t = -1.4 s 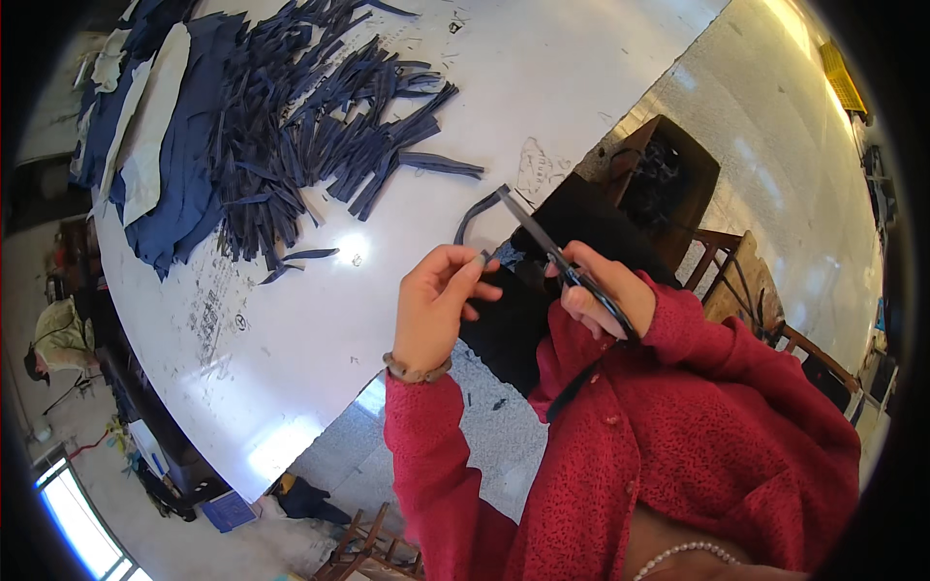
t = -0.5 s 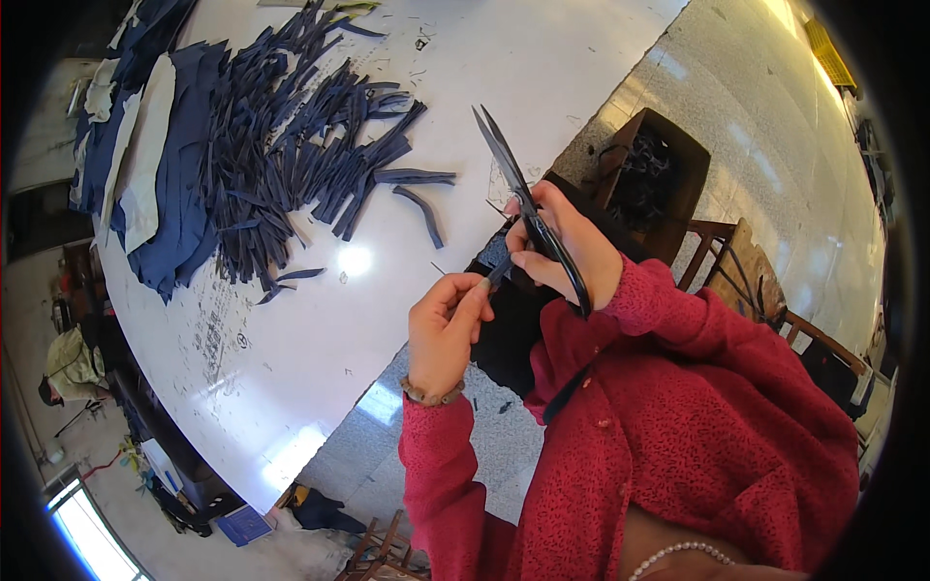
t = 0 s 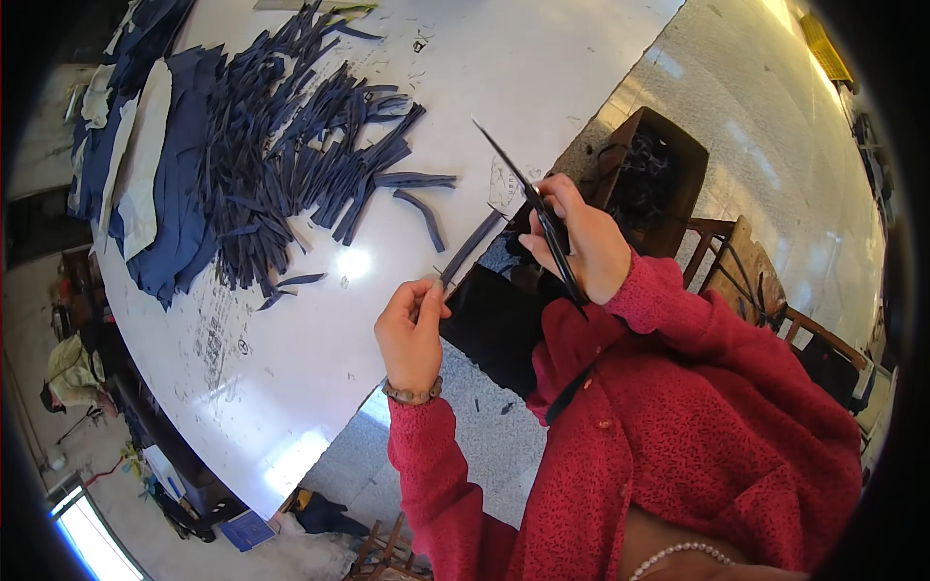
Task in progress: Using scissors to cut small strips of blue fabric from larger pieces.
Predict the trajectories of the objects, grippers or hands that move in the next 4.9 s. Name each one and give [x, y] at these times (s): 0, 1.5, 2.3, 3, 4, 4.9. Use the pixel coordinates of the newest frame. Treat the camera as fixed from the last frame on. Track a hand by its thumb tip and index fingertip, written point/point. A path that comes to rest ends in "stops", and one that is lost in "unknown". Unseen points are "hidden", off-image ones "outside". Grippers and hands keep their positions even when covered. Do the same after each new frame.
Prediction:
black-handled scissors: [538, 206] [505, 316] [586, 206] [533, 210] [541, 208] [521, 289]
bunch of long blue fabric strips: hidden hidden [411, 224] [526, 289] [487, 281] [468, 253]
short blue fabric strip: [469, 247] [454, 233] hidden hidden hidden hidden
left hand: [435, 289]/[438, 289] [435, 287]/[439, 286] [316, 125]/[321, 127] [511, 283]/[506, 270] [453, 312]/[458, 308] [439, 284]/[440, 285]
right hand: [528, 240]/[536, 194] [497, 345]/[510, 320] [594, 234]/[574, 223] [526, 277]/[513, 222] [521, 257]/[519, 207] [515, 322]/[518, 297]

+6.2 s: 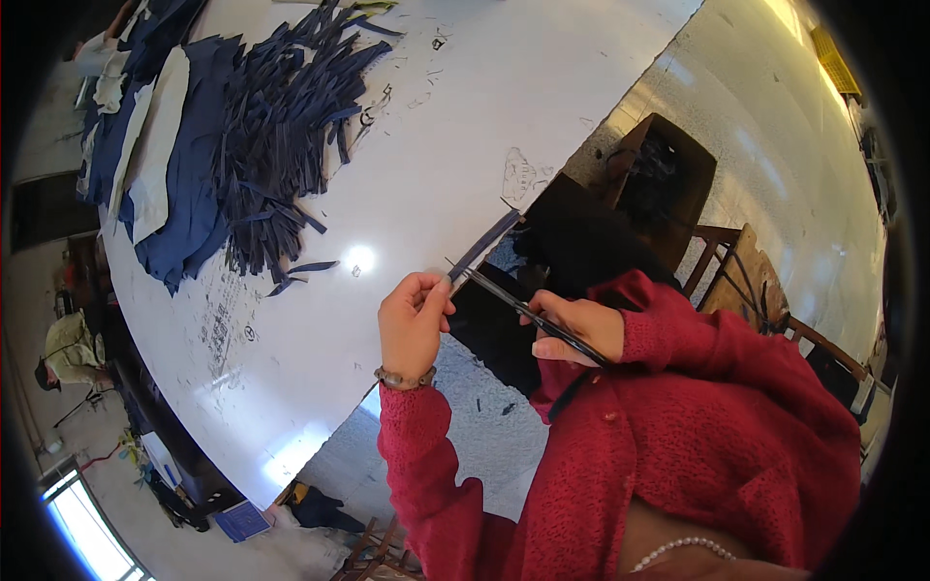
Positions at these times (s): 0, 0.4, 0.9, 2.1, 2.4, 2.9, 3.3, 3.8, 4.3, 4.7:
black-handled scissors: [523, 309] [519, 314] [512, 313] [551, 192] [546, 199] [543, 201] [535, 271] [542, 275] [533, 319] [520, 316]
bunch of long blue fabric strips: [482, 245] [485, 247] [484, 246] [518, 260] [502, 261] [484, 241] [483, 246] stops
right hand: [532, 352]/[530, 321] [518, 344]/[523, 326] [501, 339]/[512, 316] [530, 255]/[524, 201] [533, 241]/[531, 192] [530, 245]/[543, 200] [532, 306]/[541, 279] [537, 305]/[539, 286] [538, 358]/[539, 331] [516, 349]/[523, 321]

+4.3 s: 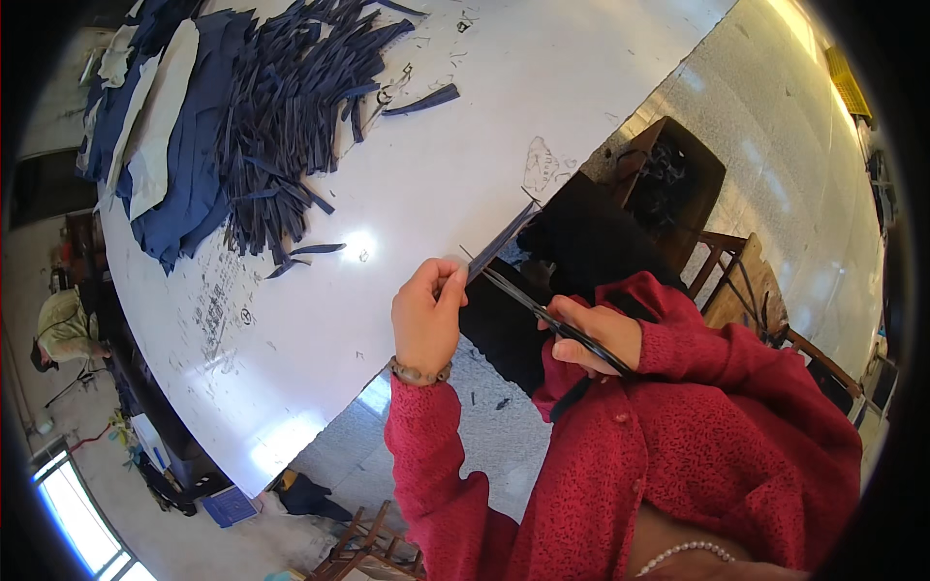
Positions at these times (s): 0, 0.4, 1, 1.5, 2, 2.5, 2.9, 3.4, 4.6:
black-handled scissors: [546, 315] [532, 312] [526, 306] [602, 222] [579, 198] [582, 192] [566, 202] [568, 230] [579, 201]
bunch of long blue fabric strips: [498, 243] [499, 242] [488, 234] [458, 280] [541, 259] [531, 270] [537, 270] [546, 275] [524, 260]
short blue fabric strip: hidden hidden hidden [450, 173] [372, 141] stops
left hand: [459, 273]/[459, 275] [460, 272]/[460, 275] [447, 273]/[451, 275] [425, 184]/[430, 187] [529, 262]/[530, 257] [497, 288]/[497, 281] [517, 289]/[513, 284] [535, 300]/[530, 297] [480, 298]/[483, 289]
right hand: [551, 355]/[550, 328] [528, 346]/[534, 317] [522, 344]/[532, 310] [620, 249]/[588, 235] [557, 264]/[554, 206] [567, 254]/[561, 199] [561, 261]/[550, 208] [566, 265]/[550, 216] [572, 232]/[560, 181]

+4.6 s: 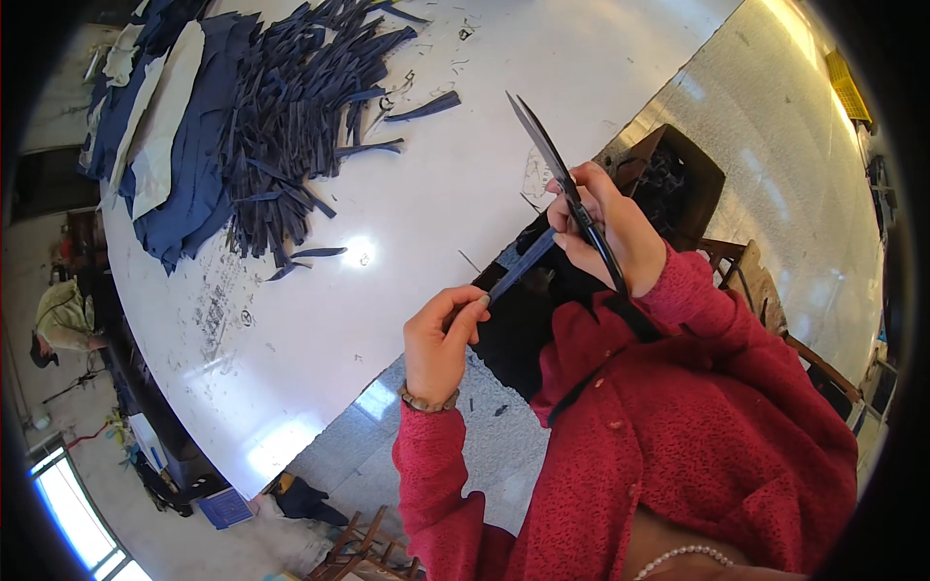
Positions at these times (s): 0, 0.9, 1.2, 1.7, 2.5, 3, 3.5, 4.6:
black-handled scissors: [577, 208] [548, 274] [554, 272] [553, 291] [544, 324] [544, 325] [547, 323] [527, 312]
bunch of long blue fabric strips: [522, 266] [494, 251] [494, 250] [492, 250] [499, 247] stops
left hand: [478, 302]/[481, 294] [461, 285]/[461, 283] stops
right hand: [569, 238]/[558, 188] [549, 307]/[550, 276] [550, 299]/[548, 285] [554, 333]/[551, 297] [547, 363]/[550, 332] [546, 364]/[549, 331] [547, 356]/[548, 330] [522, 342]/[531, 318]

